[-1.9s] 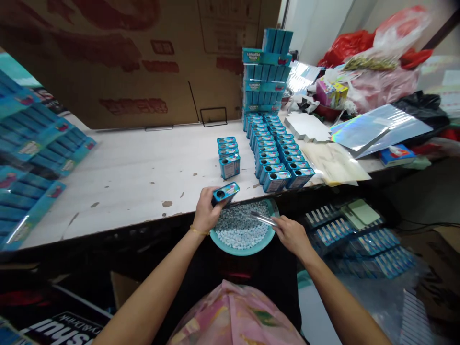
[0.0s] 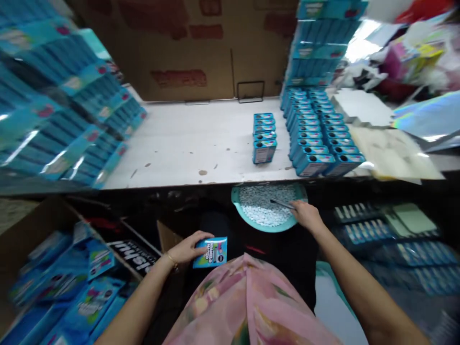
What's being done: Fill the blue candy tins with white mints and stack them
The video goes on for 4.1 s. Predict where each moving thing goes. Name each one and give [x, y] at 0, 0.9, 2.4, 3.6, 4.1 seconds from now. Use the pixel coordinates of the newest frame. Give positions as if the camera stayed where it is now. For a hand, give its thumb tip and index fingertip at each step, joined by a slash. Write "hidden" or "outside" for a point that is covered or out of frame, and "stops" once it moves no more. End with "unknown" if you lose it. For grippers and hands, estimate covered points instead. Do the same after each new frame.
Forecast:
blue candy tin: [211, 252] [239, 204] [240, 195] [250, 195] [237, 194]
narrow metal scoop: [282, 204] [270, 197] hidden [280, 190] [263, 203]
left hand: [208, 250]/[215, 239] [242, 211]/[238, 202] [243, 201]/[238, 191] [250, 202]/[250, 191] [241, 201]/[236, 190]
right hand: [292, 209]/[289, 204] [280, 207]/[277, 200] unknown

